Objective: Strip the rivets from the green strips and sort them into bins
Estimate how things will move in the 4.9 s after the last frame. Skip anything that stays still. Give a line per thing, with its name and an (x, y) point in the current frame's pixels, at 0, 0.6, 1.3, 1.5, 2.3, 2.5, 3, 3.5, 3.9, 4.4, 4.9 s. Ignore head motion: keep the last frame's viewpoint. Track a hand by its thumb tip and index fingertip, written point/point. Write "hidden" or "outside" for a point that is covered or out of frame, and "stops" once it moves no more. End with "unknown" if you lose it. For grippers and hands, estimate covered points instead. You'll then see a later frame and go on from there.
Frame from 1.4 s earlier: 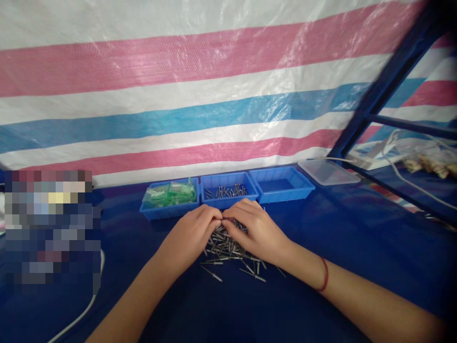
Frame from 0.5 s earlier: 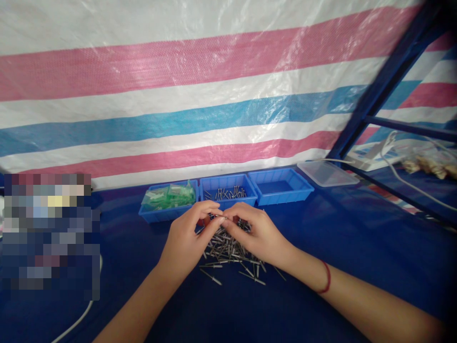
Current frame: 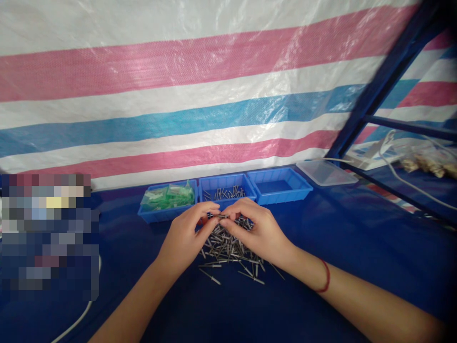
metal rivet: (222, 216) (237, 194) hidden hidden hidden hidden hidden hidden hidden hidden hidden
metal rivet: hidden hidden hidden hidden hidden hidden (218, 221) (219, 219) (218, 215) (240, 185) hidden
left hand: (216, 219)/(218, 208) (209, 232)/(219, 232) (215, 237)/(221, 239) (215, 236)/(220, 240) (214, 241)/(214, 245) (215, 244)/(213, 249) (223, 224)/(221, 227) (224, 223)/(220, 221) (219, 219)/(215, 211) (207, 208)/(206, 197) (206, 236)/(221, 232)
right hand: (225, 222)/(224, 222) (240, 199)/(235, 200) (232, 233)/(227, 239) (230, 234)/(227, 239) (226, 235)/(226, 242) (225, 236)/(226, 243) (222, 221)/(222, 223) (223, 220)/(221, 220) (225, 217)/(219, 214) (243, 193)/(240, 191) (232, 231)/(230, 232)

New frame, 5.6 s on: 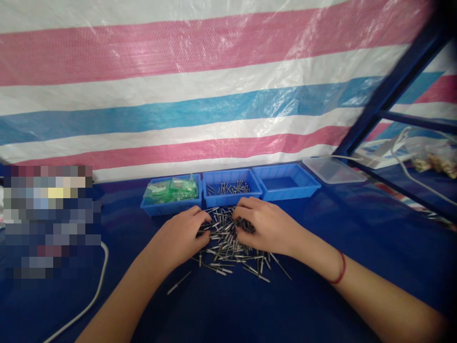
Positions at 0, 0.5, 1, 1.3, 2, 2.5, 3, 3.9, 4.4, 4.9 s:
metal rivet: (179, 283) (179, 283) (191, 259) hidden hidden hidden hidden hidden hidden hidden
left hand: (208, 231)/(212, 226) (190, 268)/(190, 228) (194, 260)/(199, 245) (208, 248)/(211, 242) (249, 252)/(247, 225) (239, 250)/(241, 221) (239, 250)/(242, 224) (239, 251)/(241, 223) (253, 268)/(241, 224) (252, 265)/(237, 220)
right hand: (239, 229)/(236, 225) (252, 248)/(237, 235) (262, 226)/(252, 232) (263, 213)/(254, 218) (264, 237)/(257, 249) (252, 233)/(253, 244) (248, 235)/(248, 237) (250, 242)/(252, 245) (246, 242)/(248, 244) (247, 238)/(248, 245)

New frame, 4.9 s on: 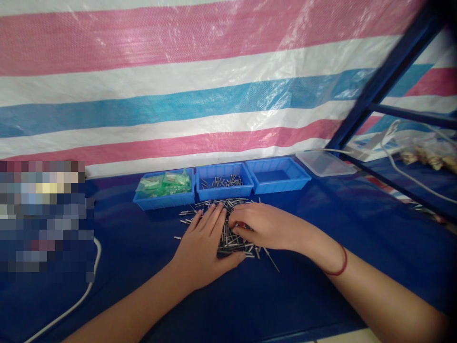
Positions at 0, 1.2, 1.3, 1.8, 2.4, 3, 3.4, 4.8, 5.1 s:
left hand: (242, 255)/(229, 212) (238, 249)/(231, 215) (237, 249)/(231, 215) (237, 249)/(232, 214) (213, 216)/(213, 214) (211, 216)/(211, 213) (208, 215)/(210, 210) (226, 231)/(232, 226) (223, 225)/(222, 217)
right hand: (238, 230)/(238, 236) (237, 227)/(236, 232) (237, 228)/(236, 232) (245, 220)/(235, 222) (224, 211)/(222, 215) (219, 215)/(215, 219) (222, 213)/(222, 213) (249, 227)/(251, 232) (235, 219)/(238, 224)

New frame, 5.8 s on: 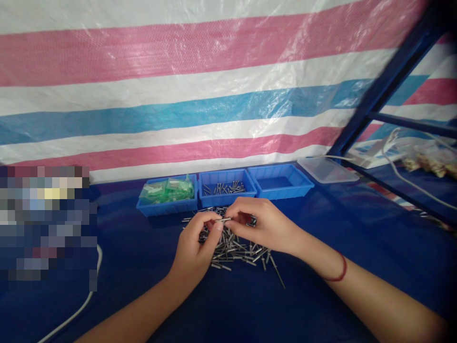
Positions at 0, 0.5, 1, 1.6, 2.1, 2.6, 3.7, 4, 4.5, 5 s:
metal rivet: hidden hidden hidden hidden hidden hidden (225, 221) (223, 220) (224, 218) (233, 198)
left hand: (218, 225)/(221, 221) (218, 226)/(224, 225) (228, 234)/(236, 224) (240, 249)/(241, 244) (235, 245)/(235, 240) (230, 236)/(232, 233) (221, 227)/(225, 225) (219, 226)/(221, 224) (216, 224)/(219, 219) (226, 229)/(230, 221)
right hand: (230, 225)/(230, 228) (227, 228)/(231, 226) (240, 192)/(242, 187) (246, 221)/(254, 228) (247, 232)/(252, 237) (241, 238)/(251, 235) (234, 226)/(238, 229) (229, 228)/(231, 230) (226, 223)/(230, 224) (238, 198)/(243, 204)

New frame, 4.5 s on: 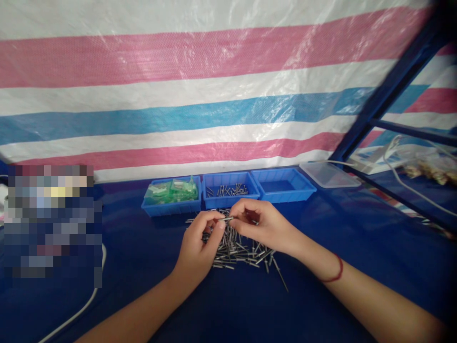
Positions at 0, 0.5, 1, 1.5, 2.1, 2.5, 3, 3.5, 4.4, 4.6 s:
metal rivet: (228, 219) (238, 199) hidden hidden hidden hidden hidden hidden hidden hidden
metal rivet: hidden hidden hidden hidden hidden hidden (232, 205) (235, 206) (238, 187) hidden
left hand: (221, 225)/(223, 220) (231, 230)/(234, 223) (245, 250)/(245, 249) (242, 237)/(242, 238) (238, 228)/(237, 227) (234, 215)/(234, 220) (232, 204)/(235, 205) (233, 208)/(238, 206) (237, 219)/(239, 213) (252, 239)/(253, 240)
right hand: (231, 224)/(235, 225) (243, 200)/(248, 205) (238, 204)/(235, 190) (236, 213)/(230, 202) (241, 209)/(235, 207) (246, 206)/(242, 211) (234, 211)/(235, 224) (235, 211)/(235, 218) (243, 189)/(234, 183) (247, 189)/(237, 178)

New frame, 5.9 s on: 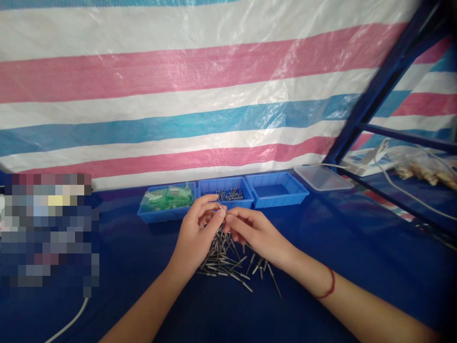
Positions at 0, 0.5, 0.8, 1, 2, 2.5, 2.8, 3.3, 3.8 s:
metal rivet: (225, 212) (229, 210) (229, 213) (236, 195) hidden hidden hidden hidden hidden
left hand: (224, 212)/(219, 200) (222, 212)/(224, 205) (224, 217)/(229, 216) (222, 217)/(226, 208) (247, 248)/(244, 249) (223, 213)/(225, 215) (227, 217)/(229, 216) (227, 218)/(228, 217) (222, 212)/(222, 209)
right hand: (225, 217)/(226, 231) (231, 216)/(233, 216) (233, 219)/(232, 219) (236, 201)/(234, 198) (241, 208)/(233, 207) (231, 215)/(231, 219) (230, 217)/(232, 219) (232, 216)/(228, 216) (231, 210)/(228, 212)

